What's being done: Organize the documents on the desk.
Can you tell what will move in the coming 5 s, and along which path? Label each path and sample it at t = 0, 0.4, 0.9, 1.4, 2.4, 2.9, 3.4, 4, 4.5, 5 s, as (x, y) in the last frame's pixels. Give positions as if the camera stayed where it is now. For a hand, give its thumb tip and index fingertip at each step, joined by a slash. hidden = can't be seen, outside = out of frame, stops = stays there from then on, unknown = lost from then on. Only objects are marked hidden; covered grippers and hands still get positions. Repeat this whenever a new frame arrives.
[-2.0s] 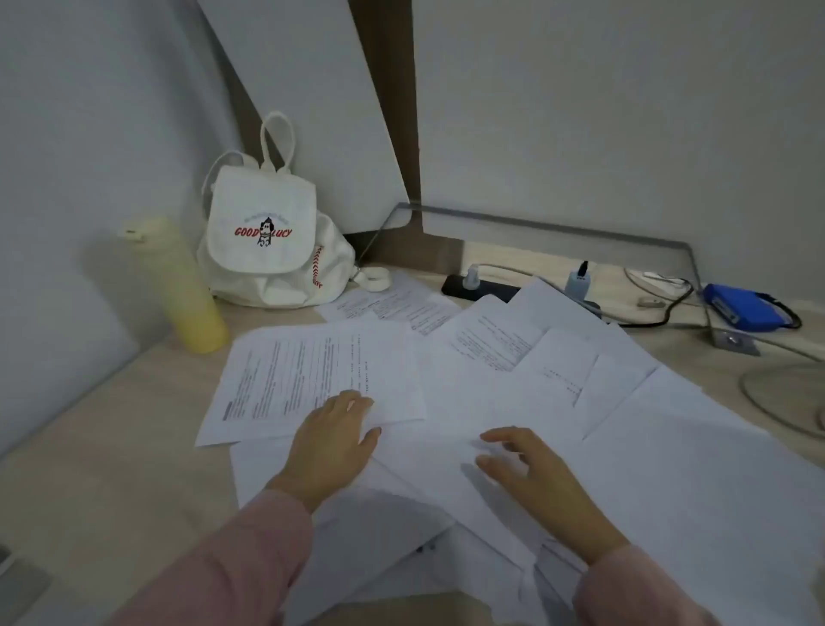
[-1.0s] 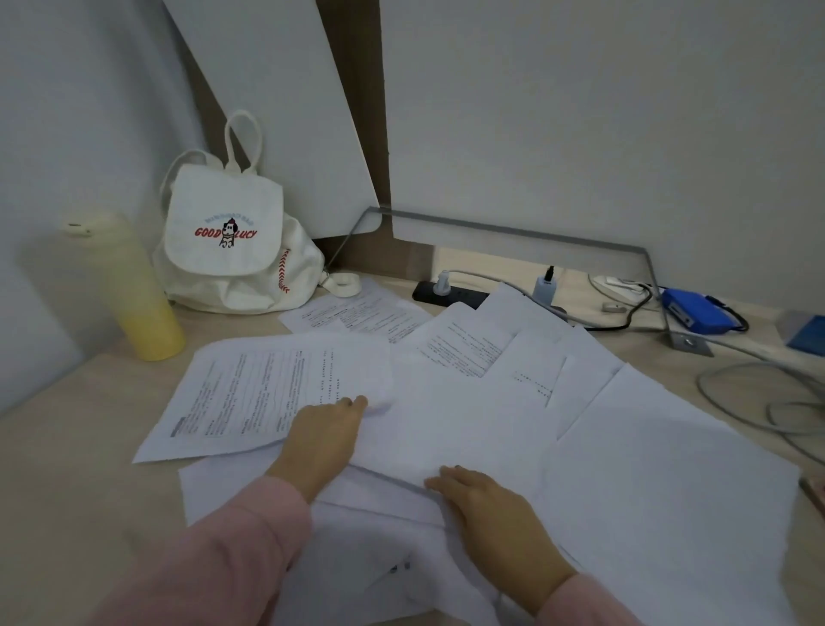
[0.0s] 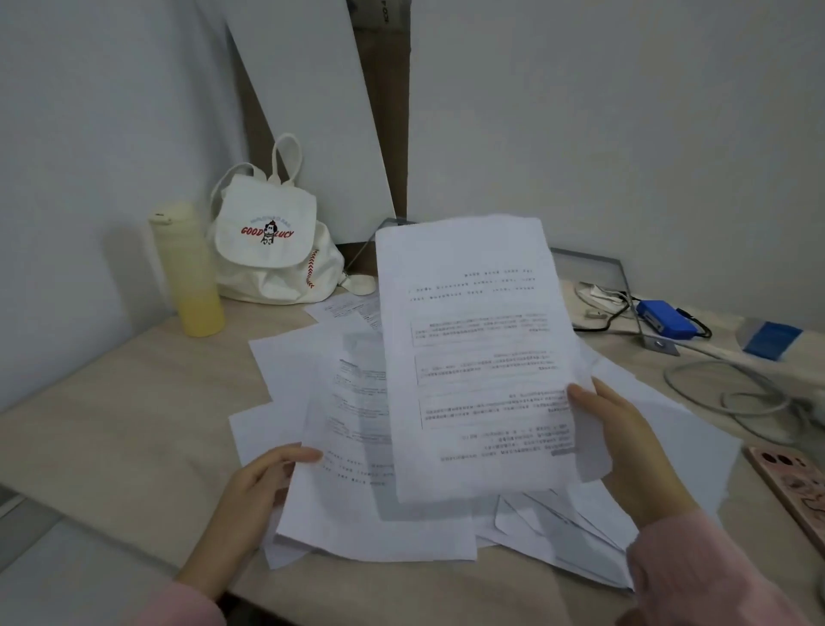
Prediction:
stack of printed sheets: (361, 465) (344, 452) (326, 478) (321, 461) (287, 431) (290, 427) (260, 435) (297, 477) (288, 490) (270, 468)
printed sheet with text boxes: (483, 359) (449, 453) (432, 442) (368, 481) (301, 427) (302, 425) (263, 431) hidden hidden hidden
densely printed sheet: hidden hidden hidden hidden (440, 390) (426, 307) (374, 369) (349, 450) (320, 504) (277, 464)
left hand: (290, 456)/(322, 458) (323, 436)/(313, 428) (281, 470)/(302, 450) (310, 414)/(318, 426) (223, 447)/(222, 427) (227, 445)/(230, 424) (229, 445)/(233, 427) (240, 447)/(264, 436) (219, 419)/(244, 449) (196, 446)/(197, 432)
right hand: (565, 387)/(545, 377) (519, 467)/(505, 443) (510, 402)/(516, 405) (378, 395)/(365, 383) (453, 447)/(428, 430) (474, 330)/(456, 331) (446, 364)/(429, 360) (368, 350)/(361, 353) (304, 404)/(296, 403) (387, 372)/(410, 356)

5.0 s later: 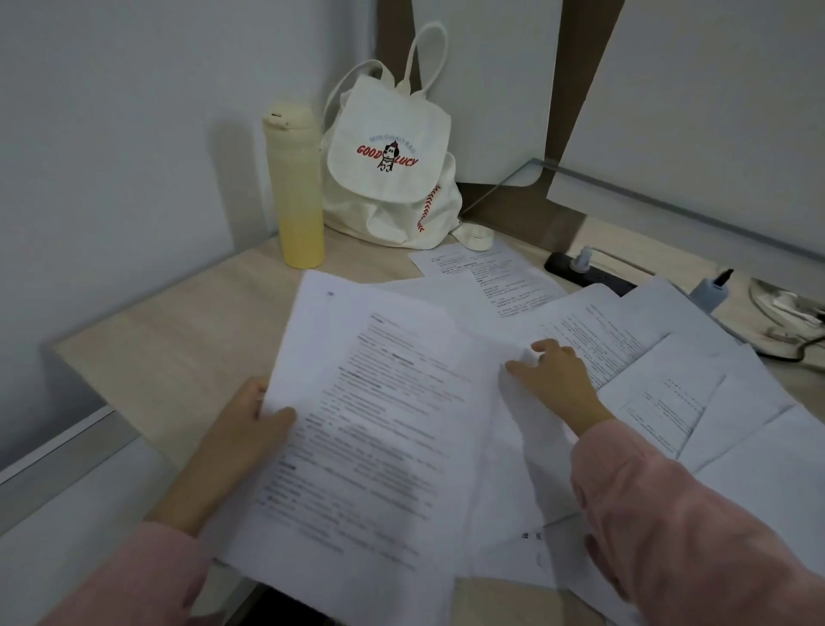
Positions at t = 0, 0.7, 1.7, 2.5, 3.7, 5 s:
stack of printed sheets: (361, 445) (347, 418) (394, 473) (374, 487) (403, 469) (348, 453)
densely printed sheet: (371, 445) (360, 418) (408, 497) hidden hidden hidden
printed sheet with text boxes: (503, 374) (528, 301) (473, 398) (384, 459) (403, 457) hidden
printed sheet with text boxes: hidden hidden hidden hidden (502, 348) (353, 434)
left hand: (289, 406)/(291, 388) (276, 403)/(280, 385) (321, 454)/(335, 410) (325, 457)/(330, 420) (345, 476)/(348, 427) (270, 446)/(284, 429)
right hand: (506, 361)/(533, 344) (620, 323)/(610, 313) (549, 441)/(525, 441) (503, 388)/(490, 357) (584, 396)/(571, 348) (508, 434)/(518, 397)

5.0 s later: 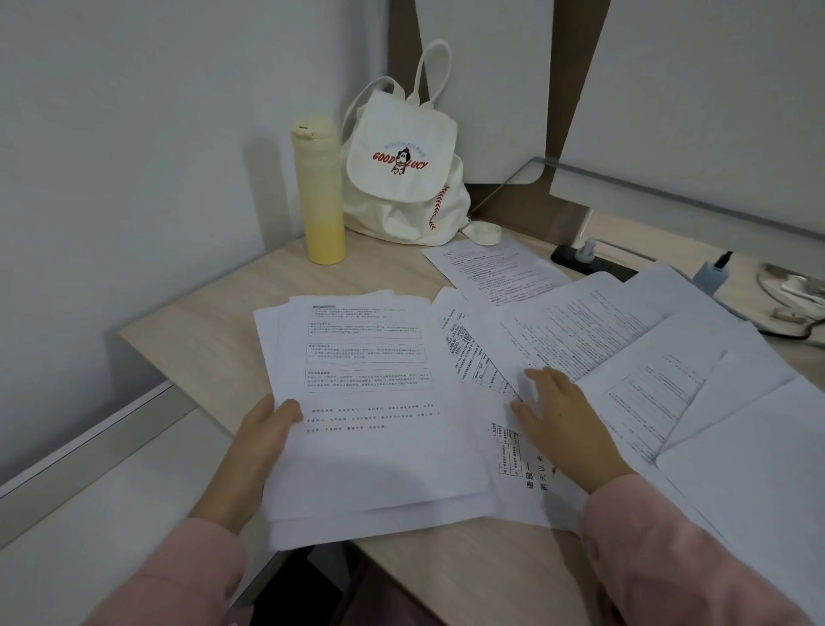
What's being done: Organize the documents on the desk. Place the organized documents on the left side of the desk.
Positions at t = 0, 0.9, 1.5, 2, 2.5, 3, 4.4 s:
stack of printed sheets: (370, 417) (390, 405) (411, 437) (417, 413) (472, 254) (475, 305) (318, 354)
printed sheet with text boxes: (374, 400) (391, 393) (355, 499) hidden hidden hidden hidden
densely printed sheet: (574, 329) (498, 358) (404, 392) (420, 416) (486, 266) (481, 305) (314, 353)
left hand: (302, 408)/(314, 396) (339, 410)/(333, 370) (347, 397)/(348, 385) (360, 400)/(355, 362) (385, 315)/(376, 262) (391, 346)/(394, 309) (329, 387)/(318, 344)
right hand: (514, 400)/(524, 370) (519, 325)/(502, 290) (494, 380)/(500, 357) (490, 398)/(500, 373) (572, 313)/(572, 287) (559, 354)/(542, 327) (398, 398)/(388, 385)

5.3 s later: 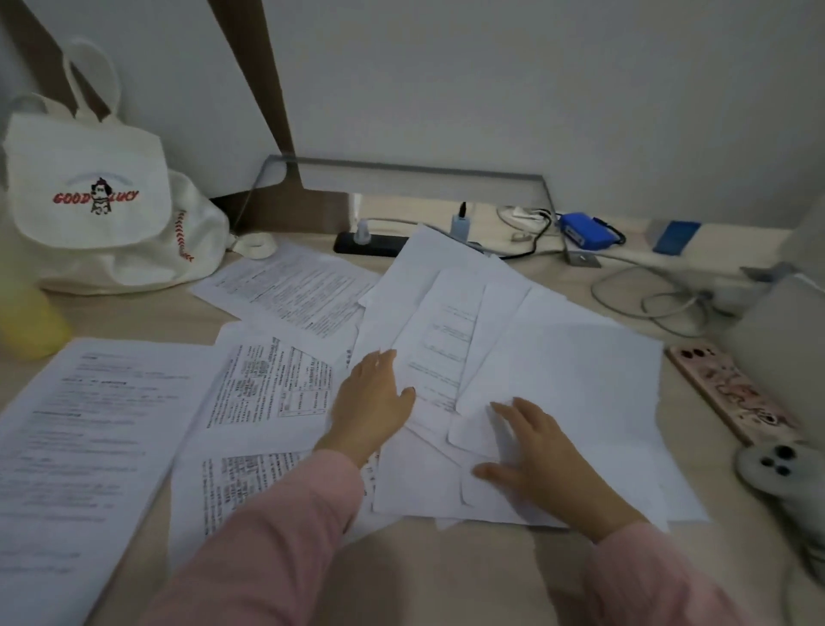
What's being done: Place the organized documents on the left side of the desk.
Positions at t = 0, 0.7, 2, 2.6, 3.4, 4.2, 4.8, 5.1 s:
bundle of printed sheets: (438, 355) (449, 356) (371, 426) (337, 432) (351, 469) (342, 499) (331, 511) (369, 429)
left hand: (414, 381)/(391, 341) (412, 398)/(385, 380) (298, 482)/(305, 465) (175, 513)/(192, 496) (179, 517)/(192, 489) (209, 514)/(223, 487) (222, 464)/(225, 448) (172, 451)/(191, 439)
right hand: (472, 462)/(491, 395) (525, 431)/(499, 404) (509, 410)/(496, 394) (488, 354)/(476, 332) (490, 403)/(478, 396) (434, 400)/(424, 388) (359, 415)/(366, 403) (430, 387)/(417, 378)

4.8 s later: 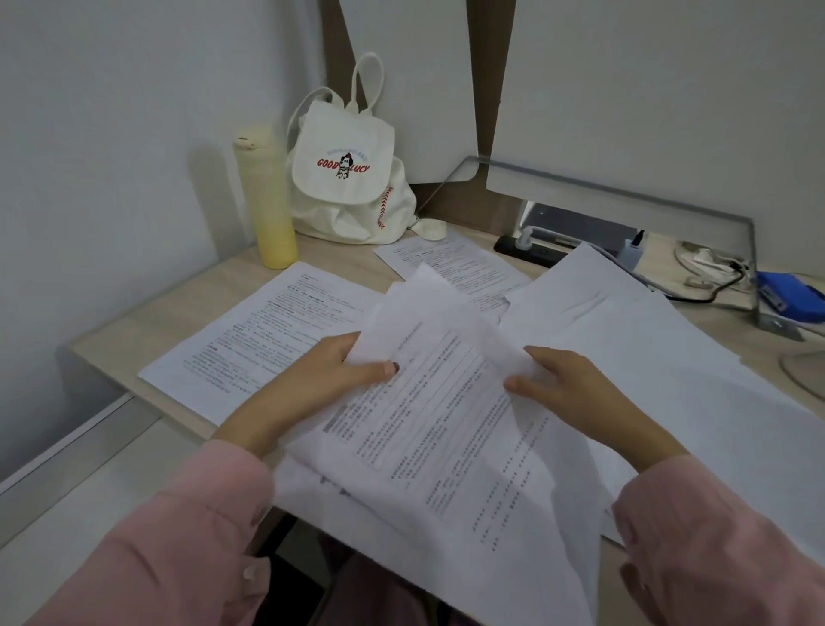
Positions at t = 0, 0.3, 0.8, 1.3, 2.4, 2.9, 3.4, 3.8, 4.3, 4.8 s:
bundle of printed sheets: (451, 445) (495, 399) (441, 447) (435, 457) (429, 483) (402, 469) (433, 479) (438, 411) (464, 314) (491, 308)
densely printed sheet: hidden hidden (643, 402) (638, 412) (508, 358) (525, 430) (432, 465) (441, 406) (464, 315) (491, 308)
left hand: (400, 362)/(406, 351) (368, 342)/(377, 342) (370, 395)/(371, 372) (374, 397)/(353, 380) (373, 401)/(367, 361) (367, 410)/(377, 367) (401, 410)/(392, 390) (374, 377)/(374, 345) (375, 317)/(372, 281) (399, 356)/(404, 323)
right hand: (502, 373)/(506, 369) (571, 375)/(559, 365) (577, 440)/(606, 407) (566, 460)/(575, 408) (625, 391)/(594, 365) (632, 408)/(638, 415) (480, 343)/(470, 322) (501, 355)/(521, 337) (559, 328)/(545, 295) (550, 366)/(529, 344)

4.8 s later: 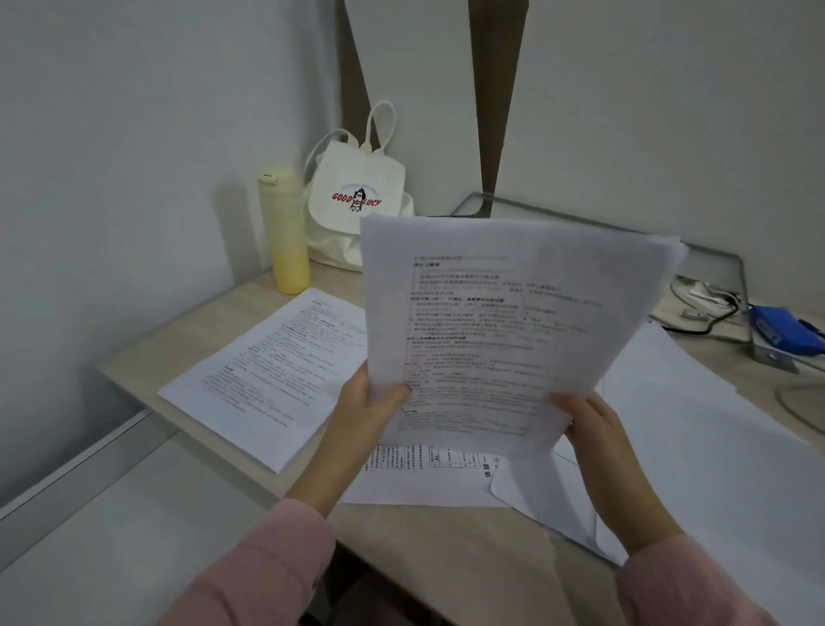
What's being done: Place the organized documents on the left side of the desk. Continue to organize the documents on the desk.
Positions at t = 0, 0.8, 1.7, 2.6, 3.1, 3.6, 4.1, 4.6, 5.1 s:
bundle of printed sheets: (496, 336) (339, 366) (296, 370) (281, 369) stops
densely printed sheet: (496, 336) (336, 365) (294, 370) (281, 369) stops
printed sheet with handwritten notes: hidden hidden hidden (533, 386) (553, 391) (537, 407) (556, 386) (479, 345) (485, 390)
printed sheet with handwritten notes: hidden hidden hidden (693, 453) (693, 453) (589, 388) (578, 400) (561, 418) (633, 401)
left hand: (411, 379)/(416, 348) (210, 378)/(224, 374) (172, 393)/(184, 362) (419, 387)/(432, 364) (502, 396)/(490, 370) (498, 395)/(517, 387) (526, 357)/(533, 335) (467, 365)/(476, 359) (443, 384)/(456, 366)
right hand: (553, 392)/(533, 370) (396, 388)/(384, 373) (338, 388)/(337, 375) (564, 460)/(580, 436) (606, 481)/(620, 428) (607, 462)/(587, 440) (589, 447)/(569, 448) (643, 425)/(617, 405) (692, 442)/(680, 430)

